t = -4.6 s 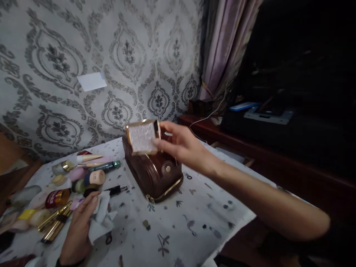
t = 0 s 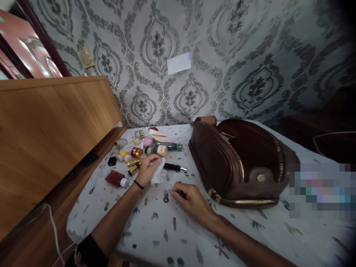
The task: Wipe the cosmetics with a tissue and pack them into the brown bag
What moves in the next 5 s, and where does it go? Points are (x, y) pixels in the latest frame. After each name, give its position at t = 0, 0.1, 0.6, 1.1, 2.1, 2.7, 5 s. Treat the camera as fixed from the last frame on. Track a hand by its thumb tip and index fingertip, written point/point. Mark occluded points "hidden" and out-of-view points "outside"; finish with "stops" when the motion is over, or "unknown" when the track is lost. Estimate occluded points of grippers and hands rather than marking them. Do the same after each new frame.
white tissue: (158, 171) (149, 163) (115, 143) (135, 137) hidden (151, 126) (171, 190)
red hexagonal jar with rose-gold lid: (152, 130) (152, 130) (152, 130) (152, 130) hidden (158, 126) (171, 197)
left hand: (162, 159)/(161, 162) (151, 152)/(151, 154) (115, 135)/(115, 137) (138, 127)/(138, 128) (158, 124)/(156, 122) (161, 128)/(157, 122) (169, 183)/(174, 176)
right hand: (170, 190)/(176, 199) (170, 190)/(175, 200) (170, 190)/(175, 200) (170, 190)/(175, 200) (171, 194)/(169, 197) (172, 191)/(169, 187) (167, 203)/(170, 177)

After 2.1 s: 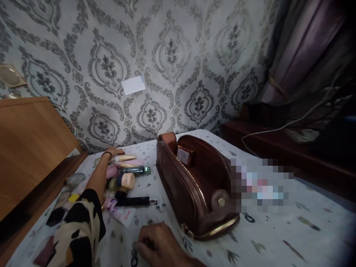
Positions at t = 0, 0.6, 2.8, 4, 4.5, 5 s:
white tissue: hidden (104, 157) (135, 243) (118, 224) (118, 229) (109, 221)
red hexagonal jar with rose-gold lid: hidden (116, 153) (144, 249) (140, 241) (140, 238) (139, 237)
left hand: (122, 146)/(119, 144) (117, 157)/(114, 149) (132, 233)/(139, 218) (116, 219)/(112, 196) (115, 207)/(124, 207) (99, 203)/(106, 204)
right hand: (138, 248)/(136, 253) (137, 245)/(134, 238) outside/(135, 221) (131, 263)/(131, 227) (132, 262)/(133, 223) (133, 261)/(134, 223)

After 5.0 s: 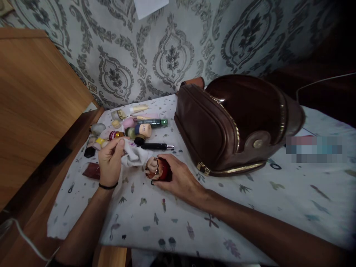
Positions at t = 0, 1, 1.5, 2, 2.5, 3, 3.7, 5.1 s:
white tissue: (134, 154) (170, 169) (157, 158) (158, 167) (161, 173) (156, 173) (164, 180) (150, 159)
red hexagonal jar with rose-gold lid: (159, 169) (162, 167) (164, 166) (169, 163) (167, 162) (165, 176) hidden (164, 160)
left hand: (123, 140)/(129, 143) (162, 174)/(172, 162) (164, 168)/(157, 162) (154, 166)/(156, 153) (163, 175)/(160, 153) (155, 161)/(154, 169) (164, 170)/(161, 164) (149, 159)/(154, 152)
right hand: (155, 182)/(155, 159) (159, 175)/(154, 159) (157, 176)/(157, 160) (159, 173)/(161, 158) (161, 172)/(158, 157) (163, 182)/(152, 158) (165, 190)/(154, 157) (160, 168)/(159, 148)

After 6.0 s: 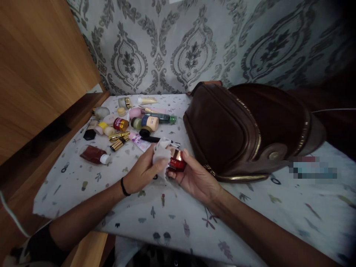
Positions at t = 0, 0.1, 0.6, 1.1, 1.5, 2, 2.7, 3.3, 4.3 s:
white tissue: (162, 154) (164, 158) (152, 165) (159, 161) (165, 156) (165, 155) (166, 153) (163, 154) (154, 147)
red hexagonal jar with rose-gold lid: (176, 159) (177, 159) (166, 162) (173, 165) (182, 157) (176, 167) (176, 167) (173, 163) (169, 164)
left hand: (167, 158)/(170, 149) (174, 168)/(173, 152) (156, 145)/(161, 146) (168, 152)/(172, 148) (169, 144)/(175, 145) (169, 150)/(170, 154) (169, 154)/(170, 160) (165, 153)/(173, 158) (157, 141)/(169, 157)
right hand: (182, 148)/(169, 150) (182, 147)/(169, 150) (170, 149)/(162, 153) (177, 149)/(167, 159) (189, 144)/(182, 149) (183, 146)/(174, 165) (189, 150)/(169, 166) (180, 149)/(166, 165) (174, 155)/(163, 157)

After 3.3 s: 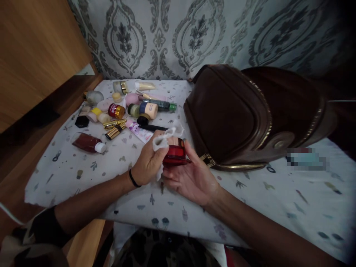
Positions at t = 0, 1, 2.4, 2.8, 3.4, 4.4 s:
white tissue: (164, 142) (154, 135) (156, 133) (155, 132) (154, 130) (180, 161)
red hexagonal jar with rose-gold lid: (175, 152) (170, 152) (162, 157) (162, 158) (165, 153) hidden
left hand: (168, 140)/(174, 147) (158, 128)/(170, 145) (149, 122)/(167, 135) unknown
right hand: (182, 137)/(167, 154) (176, 143)/(164, 145) (170, 145)/(159, 150) (170, 145)/(157, 154) (174, 144)/(159, 150) (179, 144)/(169, 150)

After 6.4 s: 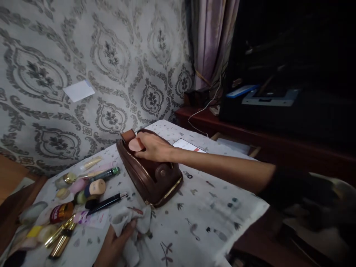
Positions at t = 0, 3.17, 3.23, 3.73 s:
white tissue: (131, 231) (119, 230) stops
left hand: (135, 217)/(135, 213) (143, 149)/(142, 145) (145, 149)/(143, 145) (145, 152)/(143, 148)
right hand: (136, 155)/(137, 143) (136, 147)/(137, 142) (136, 148)/(138, 141) (142, 151)/(141, 143)

